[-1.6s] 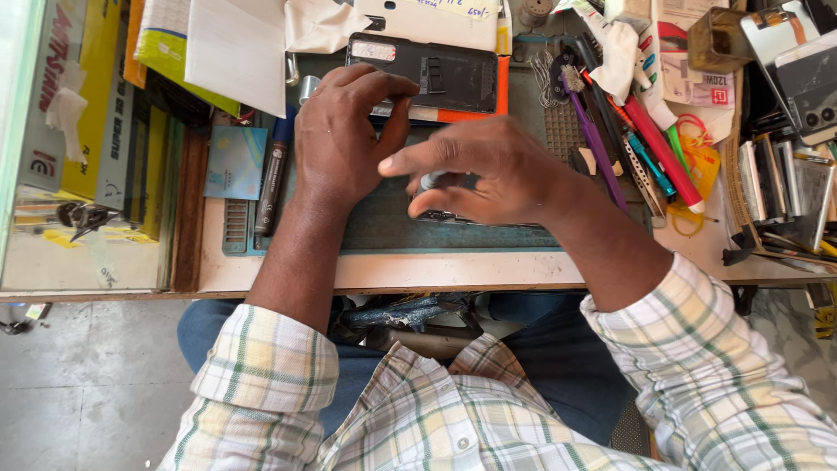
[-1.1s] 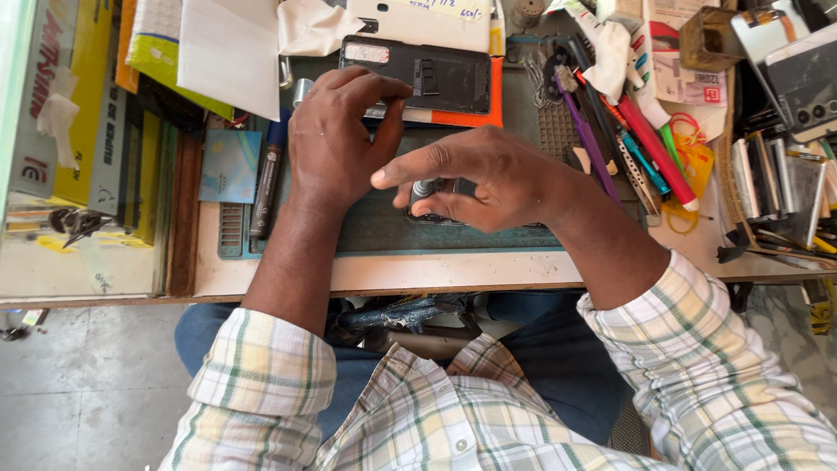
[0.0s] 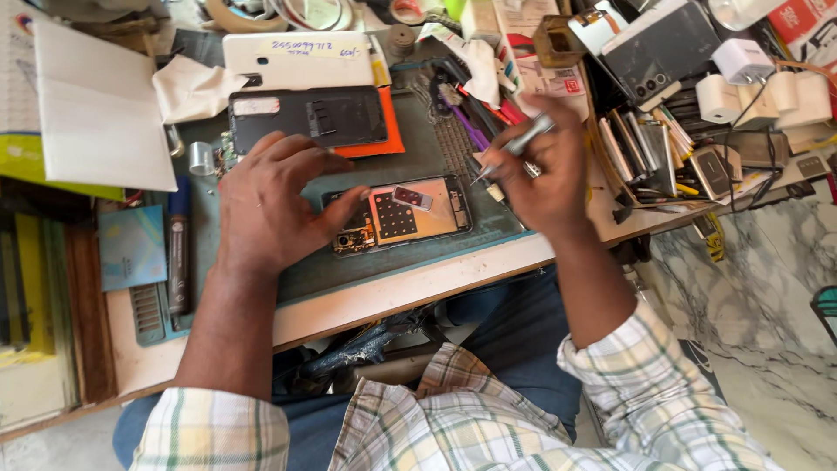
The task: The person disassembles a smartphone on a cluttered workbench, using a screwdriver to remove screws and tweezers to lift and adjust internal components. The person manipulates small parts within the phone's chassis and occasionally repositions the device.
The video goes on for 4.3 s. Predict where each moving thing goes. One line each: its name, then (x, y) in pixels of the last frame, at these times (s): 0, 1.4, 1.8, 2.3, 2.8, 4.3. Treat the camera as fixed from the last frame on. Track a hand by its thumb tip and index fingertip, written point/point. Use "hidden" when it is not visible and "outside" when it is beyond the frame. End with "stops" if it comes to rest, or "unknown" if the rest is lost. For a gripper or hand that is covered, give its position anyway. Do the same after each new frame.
grey precision screwdriver: (515, 147) (503, 204) (505, 204) (507, 200) (484, 149) (486, 158)
left hand: (359, 190)/(337, 167) (380, 225)/(357, 193) (379, 223)/(355, 191) (379, 221)/(356, 191) (377, 219)/(354, 192) (362, 198)/(351, 192)
right hand: (489, 151)/(530, 98) (473, 225)/(494, 175) (478, 222)/(496, 171) (483, 212)/(502, 162) (461, 154)/(481, 105) (464, 162)/(483, 114)

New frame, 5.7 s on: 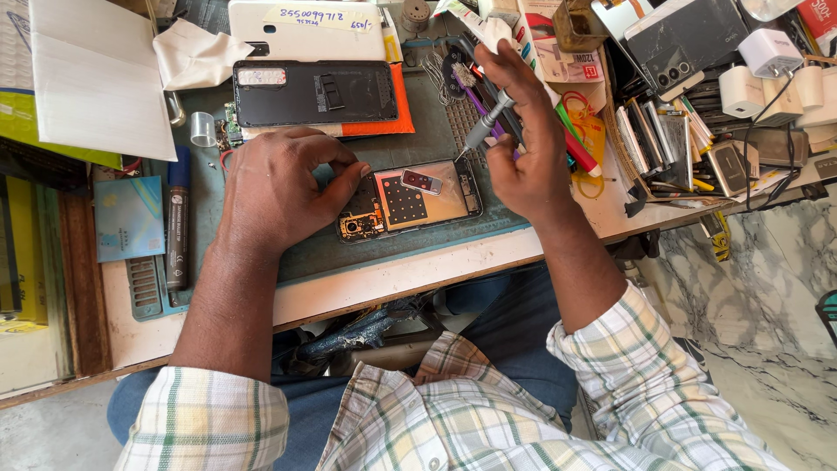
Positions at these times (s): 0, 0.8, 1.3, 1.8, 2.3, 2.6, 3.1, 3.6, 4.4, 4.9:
grey precision screwdriver: (483, 127) (486, 126) (488, 125) (488, 124) (480, 114) (404, 153) (395, 162) (394, 163) (390, 171) (383, 175)
left hand: (355, 168)/(345, 165) (357, 161)/(342, 161) (357, 158)/(343, 160) (355, 157)/(341, 160) (345, 149)/(330, 163) (317, 126)/(300, 149) (323, 132)/(304, 158) stops
right hand: (487, 122)/(489, 67) (484, 129)/(489, 71) (493, 132)/(494, 70) (482, 128)/(520, 58) (471, 126)/(512, 42) (394, 170)/(407, 98) (384, 180)/(384, 107) (385, 181)/(391, 111) (374, 194)/(373, 127) (378, 194)/(365, 146)

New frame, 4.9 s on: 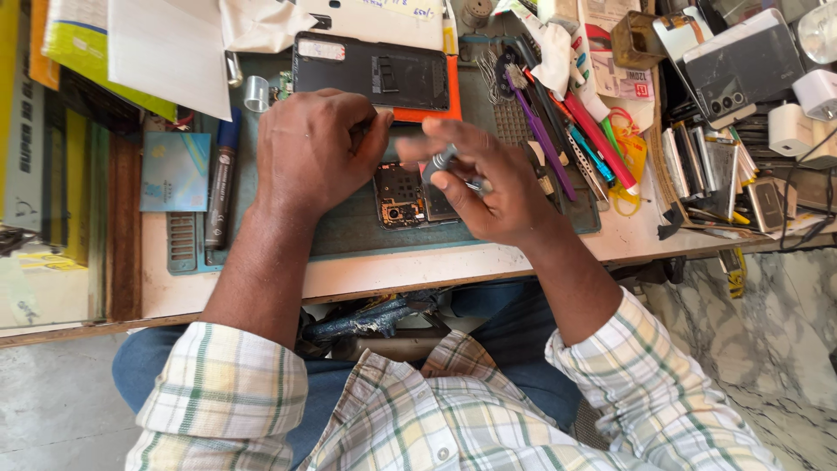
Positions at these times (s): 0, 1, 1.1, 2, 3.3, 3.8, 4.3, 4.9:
grey precision screwdriver: (441, 161) (443, 159) (446, 160) (454, 158) (504, 184) (513, 188) (529, 146) (496, 130)
left hand: (383, 110)/(362, 132) (386, 110)/(366, 130) (386, 112)/(364, 133) (400, 167)/(379, 158) (365, 171)/(351, 168) (389, 227)/(364, 185) (394, 237)/(381, 171) (390, 239)/(375, 177)
right hand: (430, 179)/(430, 129) (431, 176)/(436, 118) (429, 171)/(432, 116) (424, 178)/(448, 119) (472, 202)/(461, 169) (479, 207)/(472, 174) (507, 158)/(500, 134) (534, 118)/(535, 97)

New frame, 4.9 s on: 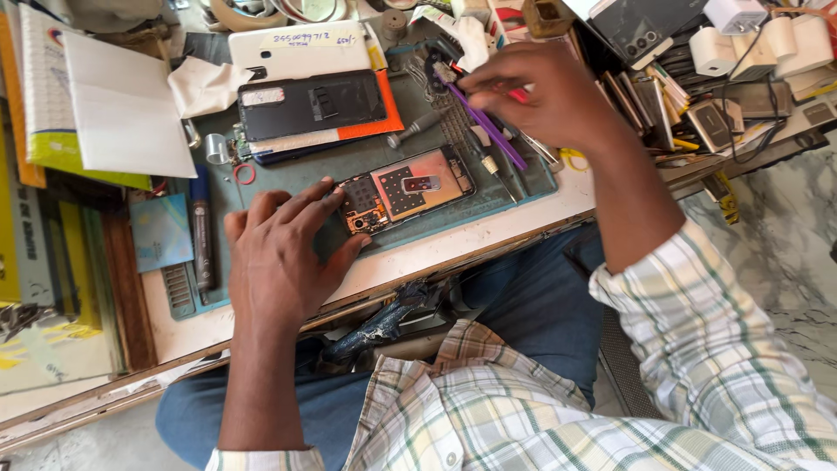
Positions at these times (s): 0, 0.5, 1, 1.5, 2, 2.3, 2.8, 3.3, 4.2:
silver metal tweezers: (527, 141) (527, 141) (527, 141) (527, 141) (527, 141) (527, 141) (527, 141) (527, 141) (623, 124)
left hand: (365, 245)/(338, 191) (398, 317)/(354, 227) (412, 277)/(367, 197) (278, 317)/(174, 231) (314, 334)/(230, 247) (357, 346)/(271, 248) (361, 371)/(258, 258) (321, 415)/(195, 238) (374, 246)/(333, 176)
right hand: (471, 103)/(468, 83) (660, 137)/(659, 123) (602, 212)/(605, 190) (506, 257)/(502, 225) (526, 306)/(524, 268) (527, 309)/(527, 266) (525, 296)/(525, 247) (542, 180)/(558, 135) (646, 125)/(659, 120)

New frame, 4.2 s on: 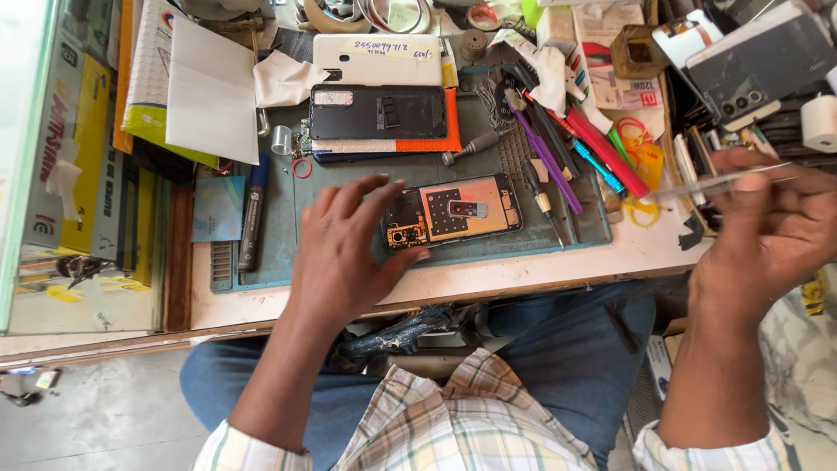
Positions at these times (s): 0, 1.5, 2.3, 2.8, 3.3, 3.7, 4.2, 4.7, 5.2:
silver metal tweezers: (713, 182) (557, 249) (560, 265) (568, 268) (565, 268) (574, 264) (567, 265) (556, 267) (518, 279)
opened smartphone with exposed internals: (451, 212) (438, 228) (439, 232) (438, 234) (439, 235) (441, 234) (441, 235) (445, 235) (436, 237)
left hand: (422, 255)/(396, 181) (472, 266)/(437, 192) (471, 273)/(440, 200) (449, 255)/(436, 199) (452, 290)/(438, 200) (452, 284)/(441, 201) (454, 284)/(439, 202) (458, 286)/(444, 202) (427, 289)/(418, 192)
right hand: (738, 184)/(755, 182) (533, 247)/(535, 226) (528, 262)/(535, 251) (539, 270)/(544, 259) (531, 268)/(539, 264) (544, 261)/(552, 257) (530, 264)/(539, 258) (519, 264)/(529, 260) (495, 268)/(502, 262)

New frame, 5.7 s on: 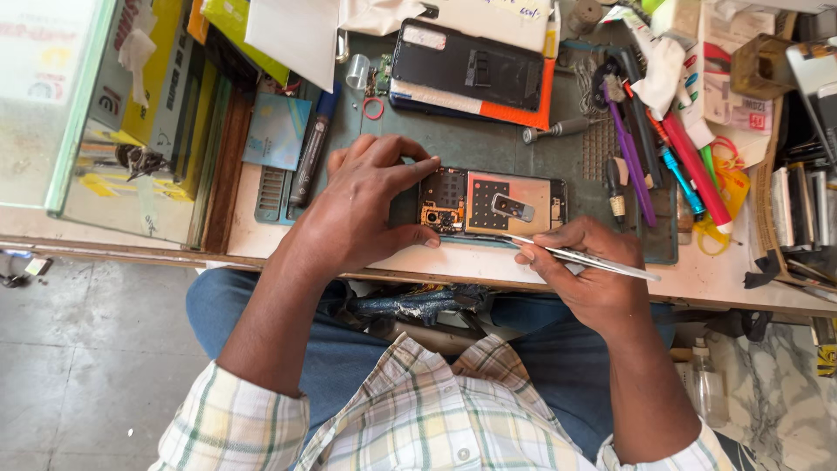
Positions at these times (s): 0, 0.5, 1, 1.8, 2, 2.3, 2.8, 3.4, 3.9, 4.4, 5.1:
silver metal tweezers: (582, 259) (589, 278) (634, 254) (588, 259) (578, 256) (573, 260) (551, 258) (520, 260) (528, 259) (541, 255) (531, 253)
left hand: (431, 253)/(435, 163) (506, 293)/(493, 245) (504, 352)/(466, 339) (447, 240)/(410, 172) (448, 243)/(413, 170) (449, 243)/(415, 171) (446, 243)/(411, 171) (438, 258)/(415, 177) stops
right hand: (525, 247)/(537, 243) (542, 280)/(553, 268) (592, 256)/(595, 244) (535, 247)/(545, 240) (521, 245)/(531, 238) (516, 247)/(531, 240) (496, 244)/(511, 236) (469, 249)/(483, 241) (467, 244)/(482, 236) (480, 242)/(497, 238) (473, 241)/(489, 233)

